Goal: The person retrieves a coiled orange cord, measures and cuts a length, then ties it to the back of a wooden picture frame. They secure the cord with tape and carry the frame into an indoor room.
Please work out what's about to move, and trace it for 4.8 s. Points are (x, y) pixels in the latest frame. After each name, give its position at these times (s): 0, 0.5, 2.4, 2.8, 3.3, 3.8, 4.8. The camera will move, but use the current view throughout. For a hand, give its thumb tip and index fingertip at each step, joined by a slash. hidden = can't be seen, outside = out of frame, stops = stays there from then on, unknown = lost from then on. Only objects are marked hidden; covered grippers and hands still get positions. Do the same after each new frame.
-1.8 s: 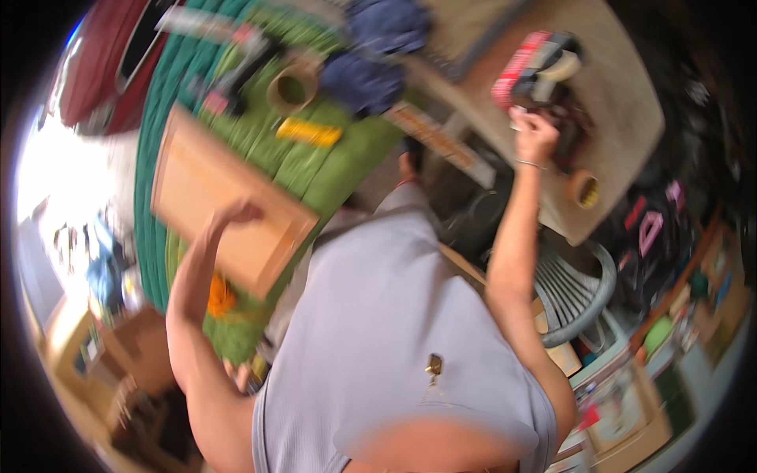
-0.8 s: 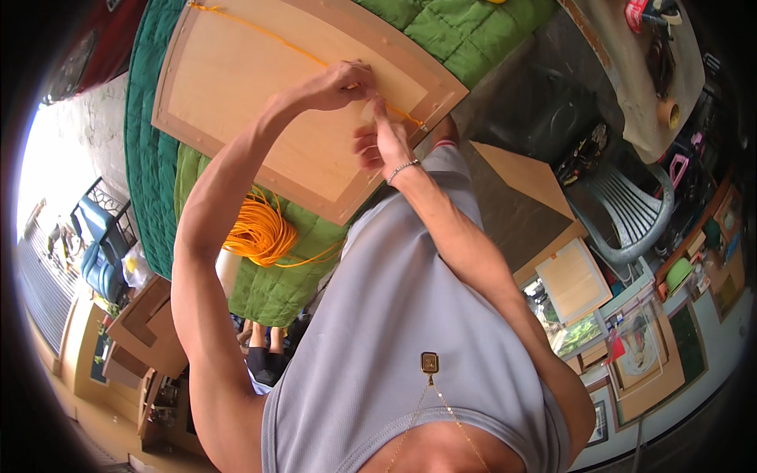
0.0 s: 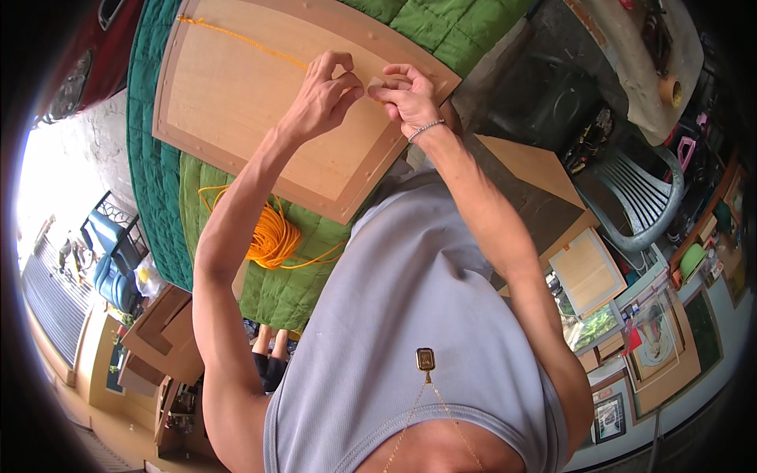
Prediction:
length of orange hanging cord: (296, 61) (293, 68) (277, 79) (299, 76) (288, 49) (268, 46) (258, 58)
small piece of clear tape: (374, 86) (364, 101) hidden (365, 95) stops
small piece of clear tape: hidden hidden hidden hidden (190, 12) (197, 29) (179, 45)
left hand: (359, 93)/(358, 91) (355, 91)/(351, 93) (352, 105)/(339, 109) (205, 25)/(203, 39) (216, 16)/(216, 29) (213, 26)/(220, 26) (207, 29)/(210, 26)
right hand: (370, 88)/(380, 68) (373, 110)/(375, 85) (638, 9)/(633, 9) outside (205, 4)/(220, 4) (205, 24)/(229, 11) (195, 23)/(179, 33)

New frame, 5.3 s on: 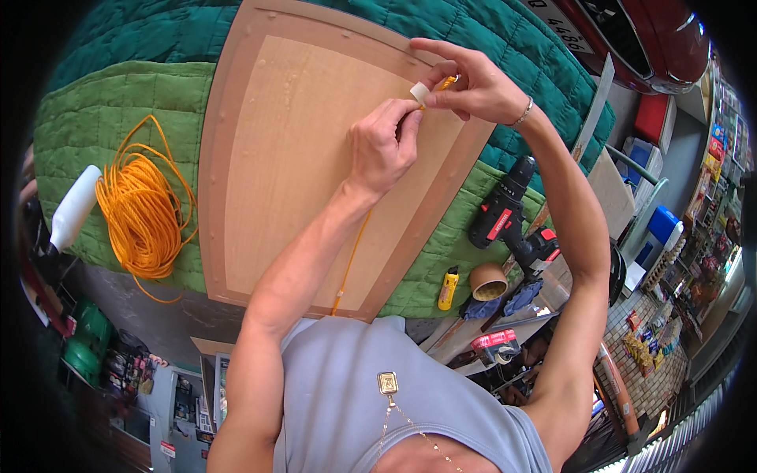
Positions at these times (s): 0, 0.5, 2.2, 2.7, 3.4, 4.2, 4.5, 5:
wooden picture frame with dark red border: (325, 160) (325, 160) (325, 160) (164, 405) (163, 262) (142, 339) (142, 348) (150, 371)
length of orange hanging cord: (368, 215) (373, 198) (386, 203) hidden hidden (140, 349) (146, 370) (153, 391)
small piece of clear tape: (419, 91) (430, 100) (450, 128) hidden hidden hidden hidden hidden
left hand: (419, 110)/(417, 109) (419, 110)/(417, 117) (403, 188)/(392, 194) unknown
right hand: (431, 99)/(416, 44) (455, 110)/(428, 83) (499, 130)/(516, 112) (441, 344)/(446, 330) (198, 263)/(202, 256) (111, 232)/(114, 226) (101, 306)/(101, 302) (108, 304)/(107, 301)

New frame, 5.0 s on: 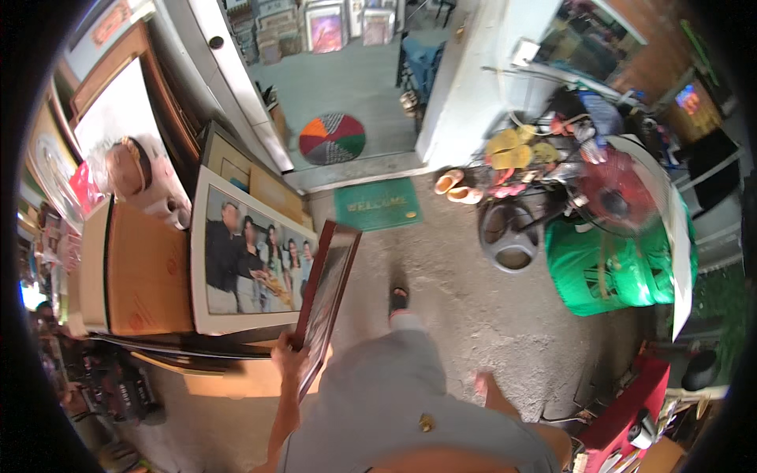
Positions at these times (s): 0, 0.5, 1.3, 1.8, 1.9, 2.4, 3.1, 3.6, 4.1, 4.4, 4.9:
wooden picture frame with dark red border: (325, 302) (345, 78) (347, 10) outside (445, 3) (498, 36) (511, 52) stops
length of orange hanging cord: (290, 272) (337, 59) outside outside hidden hidden hidden hidden hidden hidden hidden
left hand: (307, 346)/(297, 337) (307, 99)/(304, 92) (312, 13)/(313, 11) (371, 7)/(370, 7) (370, 12)/(369, 13) (427, 10)/(426, 12) (468, 10)/(465, 12) (467, 17)/(464, 20) (429, 33)/(429, 37) (419, 44)/(421, 49) (399, 69)/(401, 73)
right hand: (470, 370)/(471, 375) (367, 42)/(354, 37) outside outside outside (501, 27)/(502, 27) (520, 44)/(522, 45) (505, 37)/(506, 39) (432, 12)/(432, 15) (358, 22)/(355, 23) (324, 68)/(320, 73)

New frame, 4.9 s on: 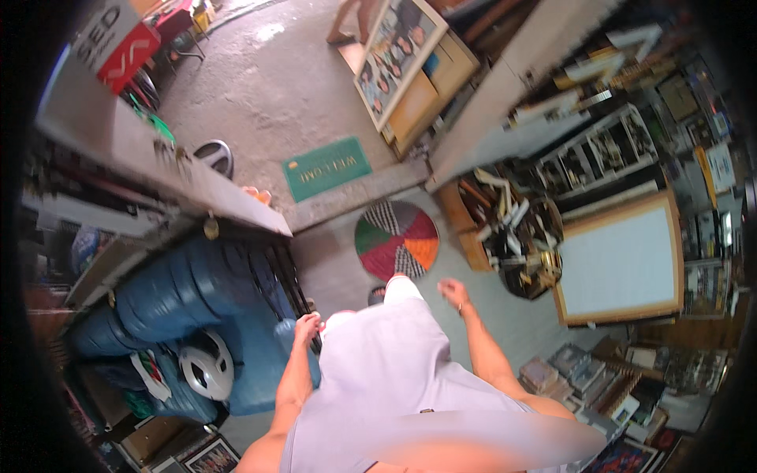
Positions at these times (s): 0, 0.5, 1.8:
left hand: (319, 316)/(318, 316) (299, 196)/(302, 200) outside
right hand: (435, 287)/(439, 283) (422, 154)/(425, 161) (348, 17)/(350, 21)

